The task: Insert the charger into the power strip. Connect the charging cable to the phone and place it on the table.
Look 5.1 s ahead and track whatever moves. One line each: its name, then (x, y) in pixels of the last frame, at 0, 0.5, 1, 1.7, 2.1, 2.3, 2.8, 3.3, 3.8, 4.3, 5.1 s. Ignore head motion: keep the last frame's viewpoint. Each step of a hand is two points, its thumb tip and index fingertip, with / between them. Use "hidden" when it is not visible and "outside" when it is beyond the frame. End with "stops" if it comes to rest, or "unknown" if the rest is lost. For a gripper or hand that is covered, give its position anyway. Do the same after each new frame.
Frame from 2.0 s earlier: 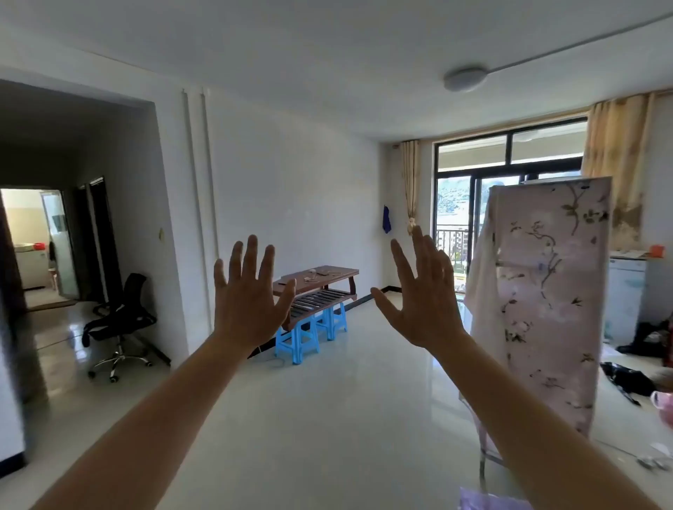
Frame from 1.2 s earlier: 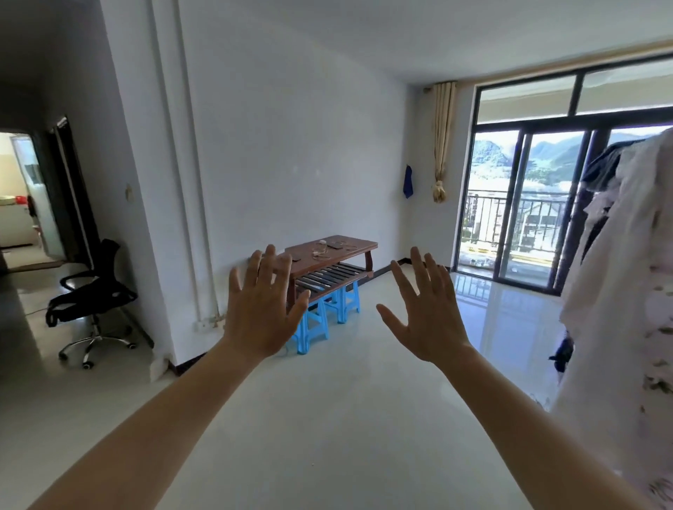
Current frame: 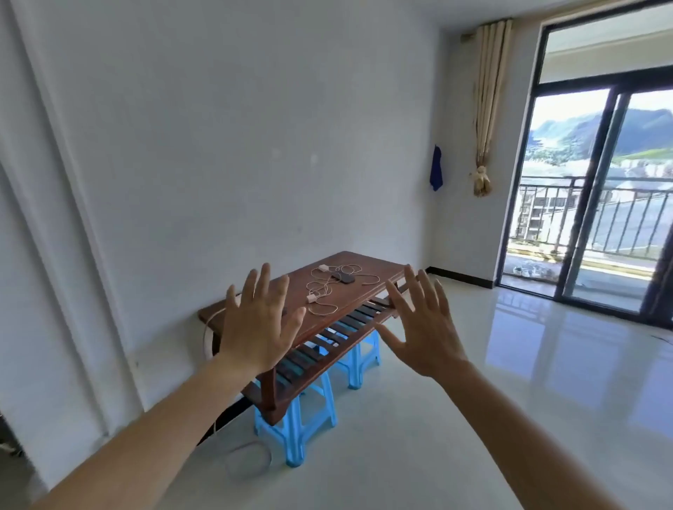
small white charger: (311, 299) (311, 299) (311, 299) (309, 300) (292, 294) (286, 291) (259, 284) (250, 289) (247, 289) stops
white charging cable: (319, 300) (319, 300) (319, 300) (319, 300) (321, 294) (318, 292) (311, 288) (310, 295) stops
left hand: (302, 307)/(283, 280) (320, 267)/(309, 254) (299, 272)/(286, 263) (300, 304)/(294, 307) (296, 301)/(292, 306) (279, 300)/(271, 302) (249, 303)/(238, 299) stops
right hand: (378, 325)/(389, 283) (364, 258)/(371, 237) (326, 272)/(326, 257) (312, 298)/(305, 295) (295, 292)/(291, 291) (287, 290)/(285, 288) (261, 283)/(259, 282) (255, 287)/(249, 286) (250, 286)/(242, 289) (247, 287)/(238, 288) (253, 288)/(237, 279)

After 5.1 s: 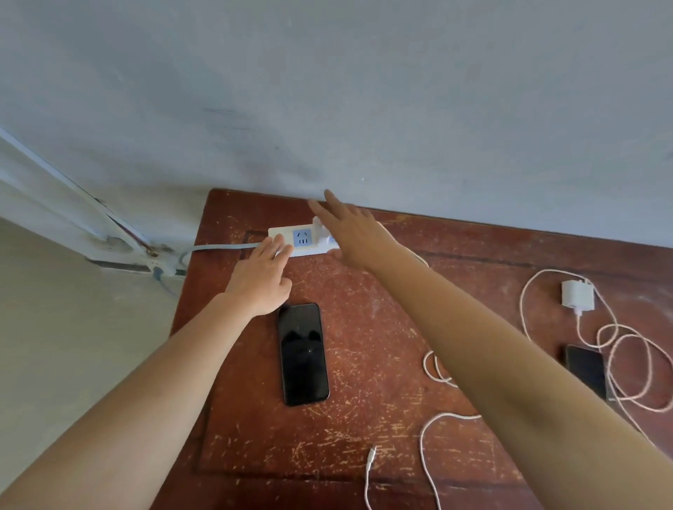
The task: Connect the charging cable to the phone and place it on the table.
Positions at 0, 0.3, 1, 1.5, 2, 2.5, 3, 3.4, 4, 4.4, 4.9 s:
black smartphone: (303, 353) (303, 353) (303, 353) (303, 353) (306, 352) (339, 353) (369, 347) (338, 320) (336, 295) (342, 292) (358, 302)
white charging cable: (441, 369) (441, 369) (441, 369) (441, 369) (458, 357) (471, 370) (468, 366) (464, 361) (477, 373) (477, 371) (472, 367)
left hand: (285, 274)/(287, 242) (337, 319)/(337, 284) (389, 404)/(388, 382) (337, 393)/(301, 351) (331, 361)/(286, 319) (357, 347)/(334, 329) (306, 311)/(365, 315) (309, 296)/(348, 284) (310, 264)/(347, 248) (315, 258)/(350, 247) (317, 252)/(389, 264)
right hand: (332, 249)/(316, 194) (424, 322)/(441, 283) (447, 426)/(458, 396) (338, 488)/(364, 460) (437, 399)/(430, 403) (402, 395)/(379, 415) (439, 385)/(414, 362) (445, 392)/(412, 384) (442, 399)/(417, 393) (438, 392)/(411, 393) (425, 394)/(407, 404)

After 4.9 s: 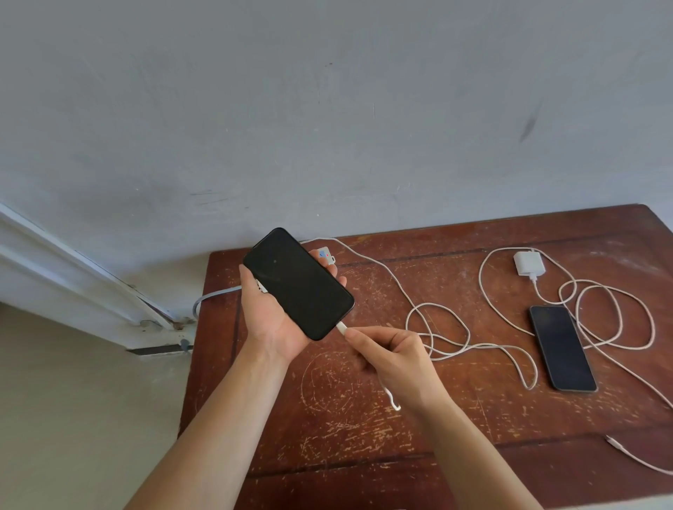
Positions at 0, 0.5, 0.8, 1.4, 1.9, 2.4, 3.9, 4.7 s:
black smartphone: (299, 283) (303, 282) (299, 287) (311, 307) (314, 311) (321, 316) (299, 365) (299, 364)
left hand: (261, 254)/(314, 253) (260, 252)/(322, 252) (255, 257)/(319, 257) (262, 276)/(321, 277) (277, 285)/(312, 277) (291, 308)/(310, 300) (282, 354)/(281, 354) (437, 350)/(419, 322)
right hand: (347, 328)/(339, 340) (351, 339)/(343, 352) (348, 346)/(339, 358) (365, 335)/(349, 335) (360, 342)/(346, 342) (359, 348)/(348, 349) (329, 401)/(320, 383) (535, 404)/(562, 377)

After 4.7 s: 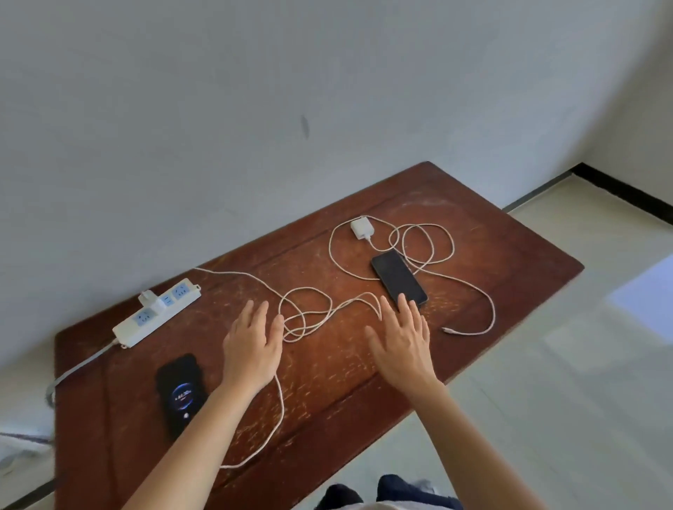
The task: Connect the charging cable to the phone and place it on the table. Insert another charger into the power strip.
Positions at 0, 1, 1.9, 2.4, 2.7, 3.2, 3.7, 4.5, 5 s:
large square white charger: (362, 228) (362, 228) (360, 227) (400, 248) (403, 241) (322, 179) (206, 268) (186, 284) (179, 287)
dark smartphone with gray rim: (399, 279) (399, 279) (400, 280) (382, 306) stops
white charging cable: (420, 245) (420, 245) (420, 245) (428, 237) (434, 239) (417, 249) (406, 239) (389, 227) (403, 235)
left hand: (280, 315)/(267, 302) (406, 267)/(376, 265) (415, 268)/(365, 267) (393, 284)/(348, 296) (379, 268)/(349, 296) (272, 272)/(255, 275) (188, 340)/(158, 325) (190, 326)/(158, 318) (188, 332)/(156, 318)
right hand: (369, 323)/(384, 295) (476, 290)/(476, 294) (353, 234)/(362, 217) (404, 257)/(388, 236) (403, 246)/(397, 232) (323, 195)/(320, 169) (225, 270)/(206, 253) (198, 276)/(175, 278) (182, 294)/(167, 283)

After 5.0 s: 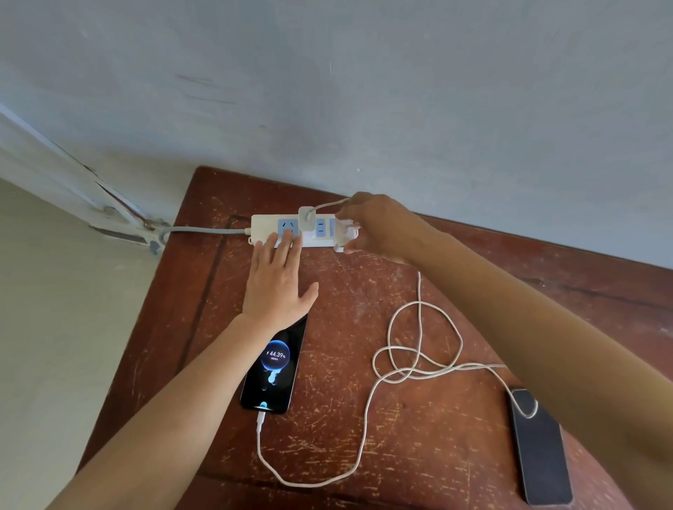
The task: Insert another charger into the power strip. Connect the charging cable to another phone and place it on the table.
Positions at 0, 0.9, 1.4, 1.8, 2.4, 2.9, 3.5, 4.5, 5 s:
dark smartphone with gray rim: (540, 447) (540, 447) (540, 447) (541, 449) (530, 428) (552, 440) outside outside outside
white charging cable: (652, 399) (646, 417) (646, 417) (646, 417) (642, 414) outside outside outside outside
left hand: (316, 283)/(296, 239) (290, 278)/(288, 241) (482, 381)/(477, 335) (576, 478)/(543, 412) (587, 463)/(533, 423) (626, 470)/(563, 442) outside outside outside
right hand: (345, 251)/(337, 218) (357, 252)/(360, 194) (551, 430)/(582, 399) outside outside outside outside outside outside

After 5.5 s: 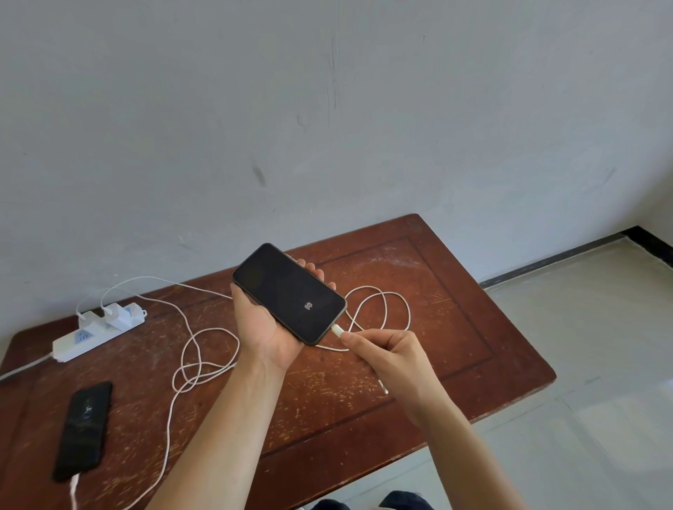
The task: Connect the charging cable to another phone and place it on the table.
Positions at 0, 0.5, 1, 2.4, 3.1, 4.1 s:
dark smartphone with gray rim: (289, 294) (292, 298) (296, 303) (314, 317) (323, 344) (339, 357)
left hand: (255, 265)/(297, 259) (260, 265)/(306, 266) (249, 273)/(310, 270) (279, 299)/(311, 290) (289, 326)/(315, 324) (321, 335)/(332, 345)
right hand: (345, 329)/(338, 346) (343, 336)/(334, 355) (341, 339)/(331, 360) (373, 337)/(348, 356) (344, 419)/(353, 407) (403, 369)/(400, 365)

